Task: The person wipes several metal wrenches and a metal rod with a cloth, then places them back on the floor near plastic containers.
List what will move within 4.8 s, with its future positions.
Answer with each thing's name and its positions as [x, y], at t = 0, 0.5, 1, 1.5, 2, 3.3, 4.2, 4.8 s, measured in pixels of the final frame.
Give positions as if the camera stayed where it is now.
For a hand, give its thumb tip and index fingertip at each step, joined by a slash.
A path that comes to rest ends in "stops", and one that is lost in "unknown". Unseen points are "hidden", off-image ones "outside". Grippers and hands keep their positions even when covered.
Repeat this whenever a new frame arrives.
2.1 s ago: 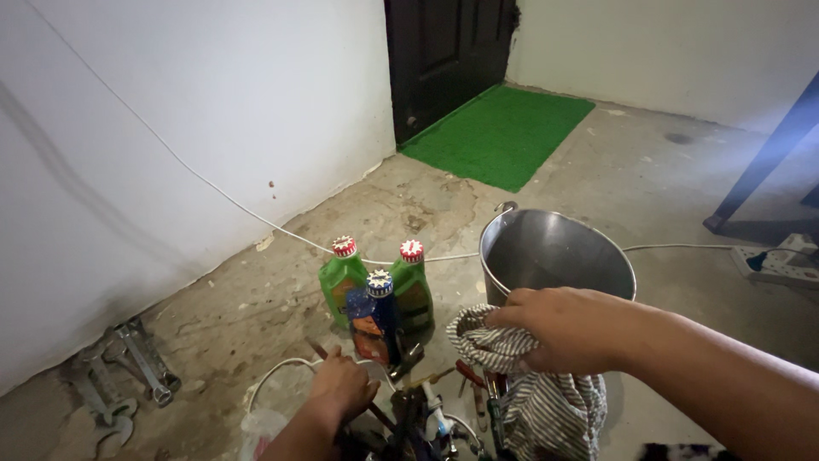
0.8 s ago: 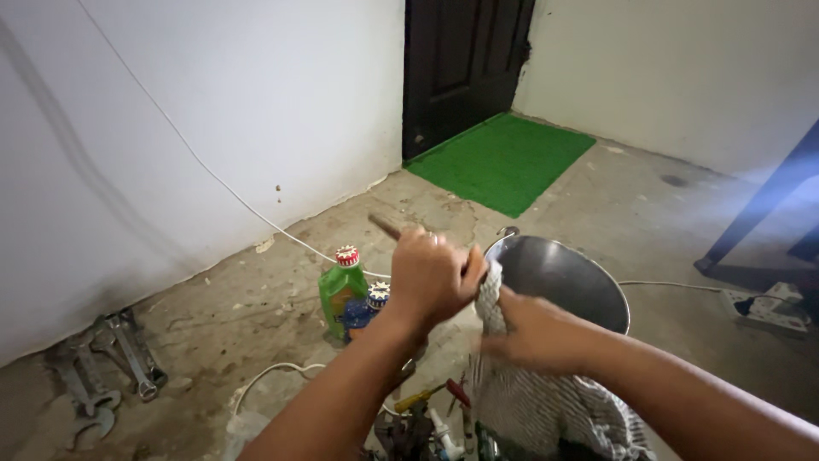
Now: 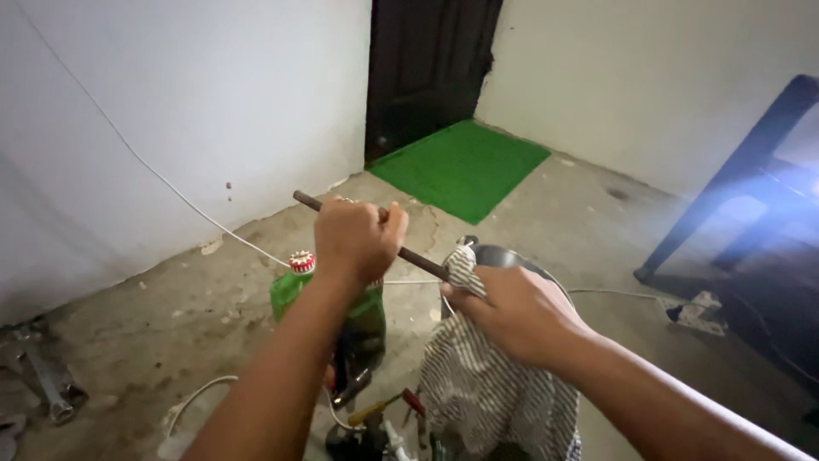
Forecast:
dark metal rod: [409, 255] [428, 224] [379, 194] [506, 224] [528, 226] [424, 222] [437, 226] [429, 232]
striped cloth: [493, 371] [492, 325] [543, 330] [501, 346] [542, 358] [521, 369] [519, 397] [500, 379]
left hand: [398, 207]/[384, 235] [408, 175]/[394, 211] [356, 177]/[353, 205] [468, 256]/[485, 279] [500, 280]/[485, 284] [371, 132]/[372, 171] [376, 172]/[418, 208] [346, 137]/[372, 185]
right hand: [447, 289]/[475, 310] [504, 215]/[508, 246] [575, 216]/[566, 243] [483, 281]/[493, 240] [512, 252]/[518, 221] [423, 269]/[454, 283] [471, 310]/[483, 284] [444, 302]/[474, 323]

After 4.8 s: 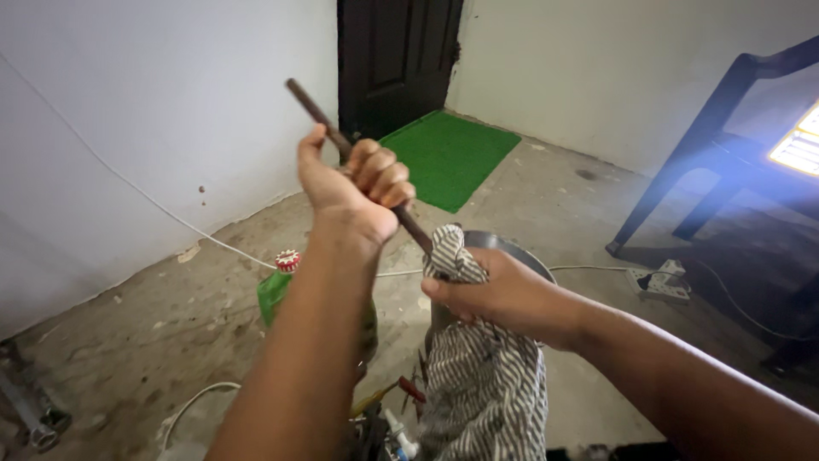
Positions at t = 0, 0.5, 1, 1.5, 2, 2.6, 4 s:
dark metal rod: [404, 218] [406, 219] [426, 224] [412, 197] [408, 205] [417, 196] [482, 160]
striped cloth: [484, 359] [518, 364] [512, 354] [486, 350] [494, 358] [497, 366] [482, 338]
left hand: [312, 124]/[342, 172] [317, 170]/[362, 177] [394, 205]/[413, 217] [382, 159]/[406, 198] [379, 177]/[405, 212] [398, 171]/[416, 217] [475, 174]/[481, 186]
right hand: [423, 287]/[455, 305] [468, 276]/[478, 284] [459, 292]/[460, 270] [457, 267]/[454, 302] [450, 279]/[481, 306] [460, 282]/[490, 307] [468, 245]/[464, 231]

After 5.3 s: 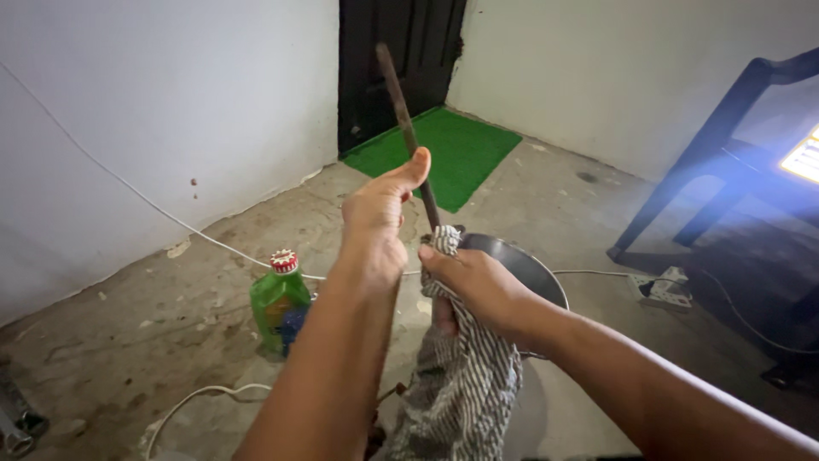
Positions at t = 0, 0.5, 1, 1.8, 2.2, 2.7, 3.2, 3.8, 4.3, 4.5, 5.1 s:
dark metal rod: [426, 195] [393, 201] [452, 236] [544, 240] [525, 262] [459, 349] [341, 428] [416, 419] [393, 403] [386, 416] [419, 351]
striped cloth: [467, 365] [491, 379] [546, 381] [533, 386] [540, 386] [473, 421] outside outside outside outside outside
left hand: [423, 157]/[422, 171] [349, 141]/[374, 145] [463, 186]/[460, 200] [478, 212]/[522, 231] [511, 211]/[519, 235] [376, 274]/[378, 294] [232, 327]/[225, 358] [368, 314]/[369, 334] [325, 301]/[312, 332] [284, 317]/[276, 347] [378, 310]/[416, 325]
right hand: [424, 252]/[449, 317] [430, 298]/[458, 338] [505, 290]/[517, 288] [540, 279]/[542, 287] [525, 311]/[519, 293] [430, 337]/[421, 350] [369, 444]/outside [407, 383]/[394, 422] [395, 397]/[383, 445] [391, 420]/outside [429, 400]/[438, 384]

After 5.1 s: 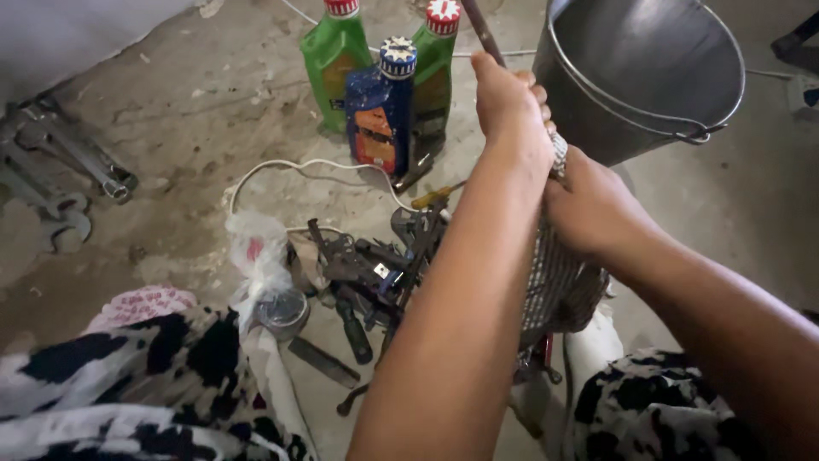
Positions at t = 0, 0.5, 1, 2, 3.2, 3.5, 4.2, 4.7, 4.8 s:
dark metal rod: [527, 115] [409, 135] [501, 60] [437, 166] [459, 164] [483, 112] [413, 142] [464, 125] [509, 106]
striped cloth: [561, 269] [503, 291] [536, 217] [501, 303] [507, 300] [541, 291] [497, 299] [513, 298] [541, 293]
left hand: [473, 54]/[527, 81] [278, 56]/[338, 89] outside [339, 64]/[381, 90] [339, 38]/[398, 56] [388, 17]/[444, 56] [283, 39]/[338, 64] [388, 16]/[407, 39] [471, 43]/[530, 61]
right hand: [537, 175]/[546, 160] [485, 206]/[530, 238] [536, 83]/[533, 66] [462, 191]/[492, 240] [480, 171]/[497, 212] [509, 127]/[505, 154] [425, 165]/[450, 196] [494, 152]/[513, 183] [528, 127]/[529, 149]

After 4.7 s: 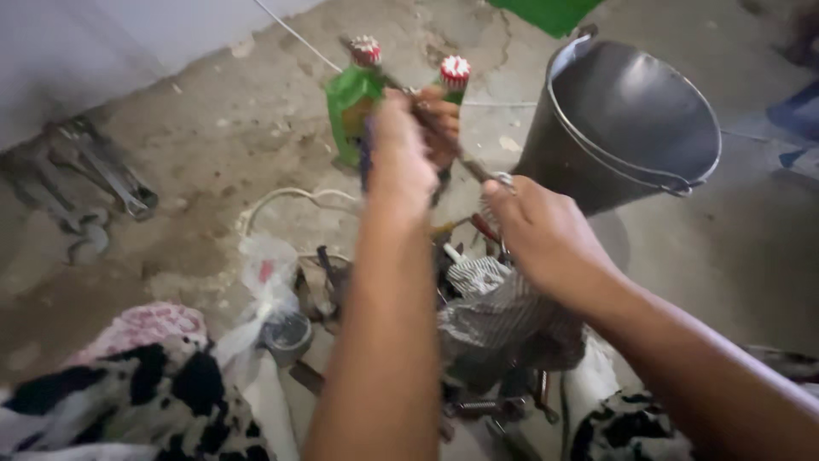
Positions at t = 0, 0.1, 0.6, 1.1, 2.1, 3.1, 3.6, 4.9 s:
dark metal rod: [468, 163] [506, 149] [506, 114] [309, 80] outside [92, 115] [122, 136] [93, 118]
striped cloth: [509, 314] [534, 310] [536, 298] [469, 302] [146, 119] [198, 192] stops
left hand: [406, 71]/[422, 91] [474, 96]/[524, 113] [491, 88]/[538, 107] [307, 73]/[337, 100] outside [113, 143]/[112, 151] [157, 168]/[171, 174] [158, 155]/[117, 153]
right hand: [494, 186]/[510, 213] [523, 166]/[523, 185] [514, 147]/[516, 179] [418, 178]/[446, 196] [63, 28]/outside [217, 160]/[201, 118] [209, 168]/[198, 135] [208, 167]/[210, 139]

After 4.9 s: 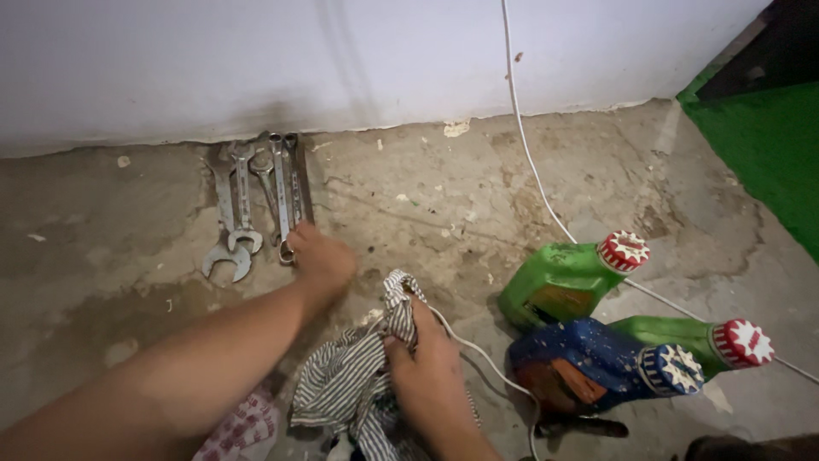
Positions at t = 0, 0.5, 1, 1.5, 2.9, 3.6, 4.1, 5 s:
dark metal rod: [307, 199] [308, 202] [310, 202] [309, 202] [274, 205] hidden hidden hidden
striped cloth: [361, 371] [361, 374] [361, 384] [359, 388] [369, 451] hidden hidden hidden
left hand: [337, 244]/[305, 226] [329, 256]/[328, 241] [324, 266]/[327, 252] [326, 281]/[323, 253] [349, 297]/[337, 251] outside outside outside
right hand: [390, 340]/[406, 299] [390, 345]/[402, 303] [393, 346]/[403, 312] [391, 347]/[407, 308] [407, 399]/[486, 306] unknown

